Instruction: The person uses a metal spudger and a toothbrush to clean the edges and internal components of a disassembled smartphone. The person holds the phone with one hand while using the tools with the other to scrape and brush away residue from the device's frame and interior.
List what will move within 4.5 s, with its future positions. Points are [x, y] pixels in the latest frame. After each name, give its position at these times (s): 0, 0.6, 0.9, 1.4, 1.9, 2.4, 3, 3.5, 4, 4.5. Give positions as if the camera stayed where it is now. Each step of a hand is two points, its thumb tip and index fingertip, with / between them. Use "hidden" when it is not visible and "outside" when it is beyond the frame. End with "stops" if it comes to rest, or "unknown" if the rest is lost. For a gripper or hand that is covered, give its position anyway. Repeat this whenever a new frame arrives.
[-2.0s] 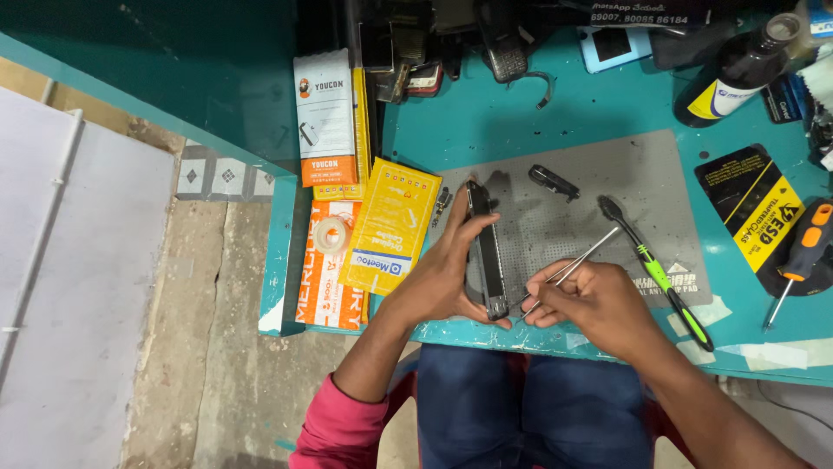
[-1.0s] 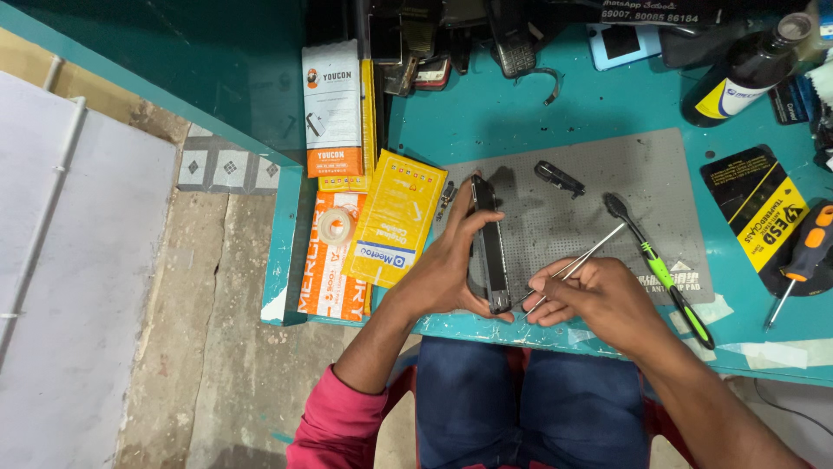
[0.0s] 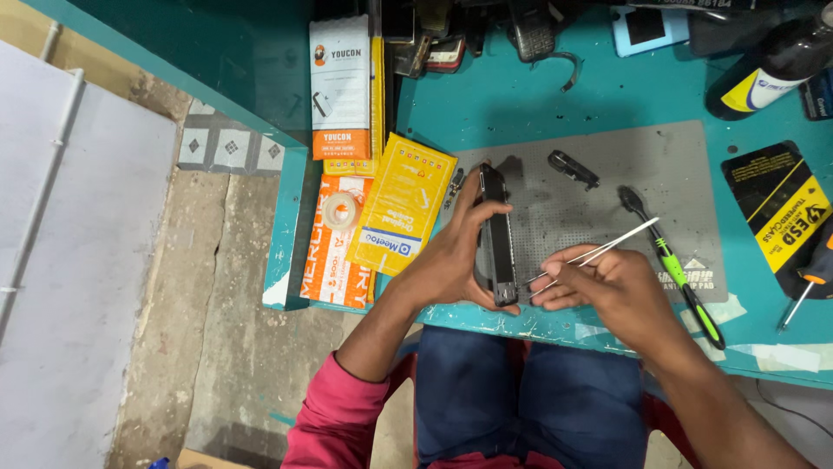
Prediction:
disassembled smartphone frame: [498, 234] [488, 249] [488, 248] [492, 255] stops
metal tweezers: [592, 255] [601, 323] [602, 368] [560, 380] [559, 379] [560, 365] [586, 358] [590, 352] [590, 353] [588, 339]
left hand: [514, 315]/[506, 203] [510, 335]/[494, 228] [509, 337]/[491, 226] [508, 328]/[488, 222] [508, 329]/[490, 224] [507, 331]/[490, 226] [504, 328]/[488, 228] [500, 330]/[487, 228] [506, 329]/[489, 229] [507, 327]/[490, 226]
right hand: [557, 266]/[544, 265] [552, 310]/[549, 288] [558, 342]/[561, 317] [548, 364]/[532, 341] [546, 361]/[534, 340] [542, 344]/[538, 325] [553, 346]/[540, 322] [551, 332]/[542, 316] [548, 332]/[535, 314] [549, 319]/[535, 301]

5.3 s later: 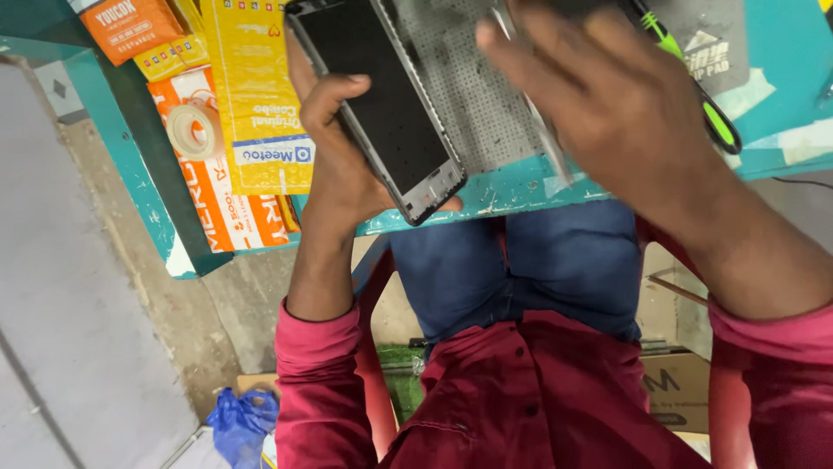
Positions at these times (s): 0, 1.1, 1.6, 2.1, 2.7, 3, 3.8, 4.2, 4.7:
disassembled smartphone frame: [375, 104] [400, 117] [422, 119] [423, 115] [377, 118] [386, 122] [392, 122] stops
metal tweezers: [531, 98] [412, 97] stops
green and black toothbrush: [669, 50] [552, 182] [583, 222] [581, 217] [566, 219] [605, 194] [726, 99] [612, 183] [572, 194]
left hand: [468, 197]/[350, 81] [474, 214]/[373, 116] [488, 220]/[406, 122] [483, 211]/[405, 117] [481, 197]/[331, 125] [487, 201]/[338, 126] [481, 206]/[353, 130] [476, 209]/[348, 140] [478, 205]/[353, 135]
right hand: [556, 80]/[505, 43] [504, 160]/[481, 151] [554, 216]/[511, 198] [546, 196]/[505, 186] [516, 203]/[479, 194] [569, 169]/[554, 167] [672, 82]/[660, 45] [551, 152]/[558, 129] [520, 164]/[523, 151]

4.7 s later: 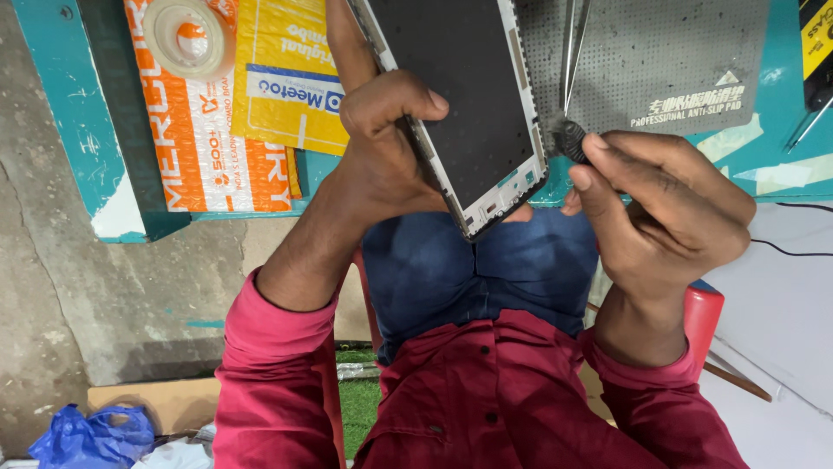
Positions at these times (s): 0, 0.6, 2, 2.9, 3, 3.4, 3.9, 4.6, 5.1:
disassembled smartphone frame: [458, 91] [459, 91] [455, 97] [462, 81] [449, 72] [442, 79] [460, 81] [454, 76] [453, 92]
green and black toothbrush: [644, 189] [672, 192] [598, 185] [652, 242] [687, 224] [638, 210] [621, 175] [627, 223] [720, 58]
left hand: [509, 198]/[418, 94] [512, 193]/[421, 93] [515, 205]/[425, 96] [496, 199]/[429, 71] [501, 196]/[416, 50] [492, 201]/[405, 53] [494, 218]/[425, 32] [485, 224]/[413, 63] [502, 224]/[411, 75]
right hand: [572, 160]/[593, 145] [612, 171]/[617, 168] [557, 135]/[551, 115] [595, 214]/[569, 183] [603, 191]/[584, 159] [581, 186]/[553, 164] [553, 149]/[537, 144] [574, 192]/[550, 193] [690, 64]/[682, 23]

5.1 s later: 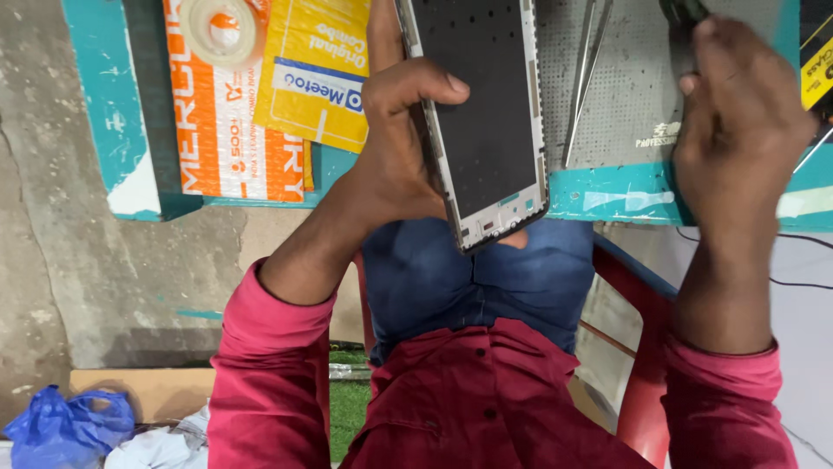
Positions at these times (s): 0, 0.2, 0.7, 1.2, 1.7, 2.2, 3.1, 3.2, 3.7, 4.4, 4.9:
disassembled smartphone frame: [478, 102] [472, 109] [469, 116] [470, 106] [467, 98] [466, 94] [487, 143] [489, 128] [438, 144] [383, 139] [391, 146]
metal tweezers: [584, 72] [584, 72] [584, 72] [584, 72] [584, 72] [584, 72] [584, 72] [584, 72] [584, 72] [614, 144] [609, 168]
green and black toothbrush: [742, 85] [723, 88] [713, 93] [715, 88] [715, 84] [720, 77] [767, 78] [767, 78] [767, 78] hidden hidden
left hand: [516, 233]/[440, 84] [509, 223]/[443, 87] [511, 228]/[436, 90] [507, 226]/[445, 87] [510, 232]/[450, 90] [510, 245]/[434, 86] [447, 239]/outside [460, 262]/outside [455, 228]/[393, 121] [387, 226]/[317, 75] [290, 179]/[363, 63]
right hand: [709, 87]/[705, 47] [701, 103]/[678, 64] [691, 107]/[671, 78] [692, 101]/[673, 74] [695, 102]/[666, 66] [697, 87]/[675, 61] [503, 175]/[516, 175] [508, 163]/[518, 159] [521, 154]/[563, 113] [612, 214]/[636, 200] [586, 145]/[603, 98]

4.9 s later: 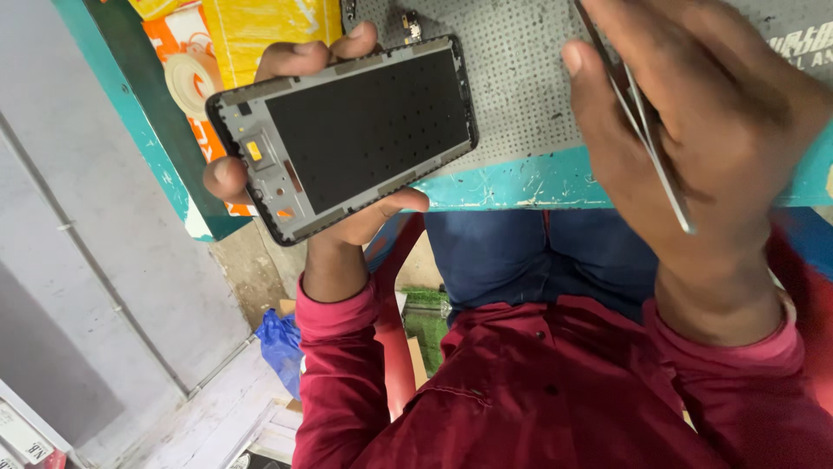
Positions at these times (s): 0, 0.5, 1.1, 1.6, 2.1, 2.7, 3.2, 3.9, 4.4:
disassembled smartphone frame: [349, 134] [342, 132] [344, 132] [351, 129] [343, 127] [339, 128] [368, 142] [384, 156] [407, 170]
metal tweezers: [633, 111] [564, 227] [553, 224] [567, 215] [568, 207] [561, 159] [622, 196] [589, 209] [585, 217]
left hand: [238, 191]/[309, 58] [416, 208]/[291, 70] [421, 211]/[303, 75] [414, 211]/[329, 69] [418, 210]/[326, 67] [389, 217]/[321, 71] [304, 221]/[342, 74] [306, 249]/[361, 113] [365, 289]/[382, 147]
right hand: [598, 81]/[599, 12] [521, 209]/[531, 165] [507, 195]/[520, 160] [513, 181]/[522, 145] [505, 169]/[510, 129] [509, 141]/[512, 111] [556, 171]/[554, 148] [535, 179]/[542, 154] [528, 182]/[537, 150]

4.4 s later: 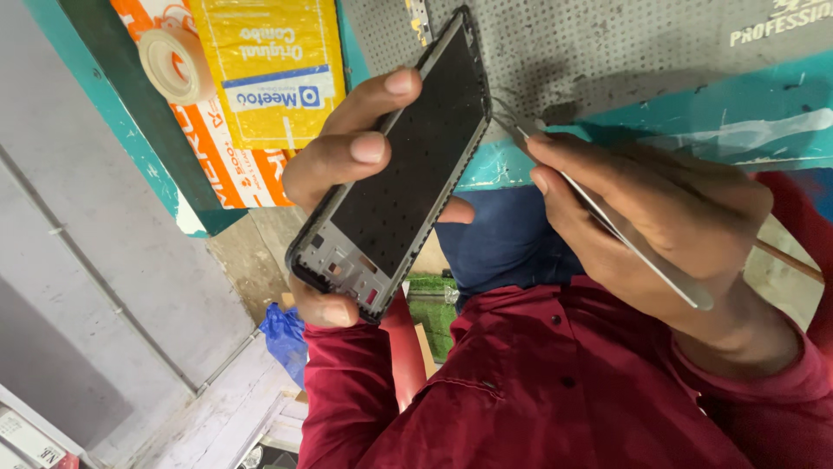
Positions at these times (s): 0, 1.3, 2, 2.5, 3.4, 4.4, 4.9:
disassembled smartphone frame: [398, 169] [391, 156] [364, 140] [350, 118] [343, 120] [317, 164] [341, 251]
metal tweezers: [599, 208] [625, 180] [592, 174] [614, 155] [612, 169] [657, 86] [632, 13]
left hand: [362, 302]/[368, 146] [326, 277]/[355, 126] [338, 228]/[328, 67] [382, 202]/[321, 45] [397, 215]/[319, 53] [178, 250]/[249, 106] [199, 313]/[309, 161]
right hand: [533, 172]/[542, 137] [549, 145]/[558, 119] [531, 149]/[537, 113] [530, 125]/[538, 84] [537, 136]/[545, 97] [680, 8]/outside [536, 194]/[545, 155]

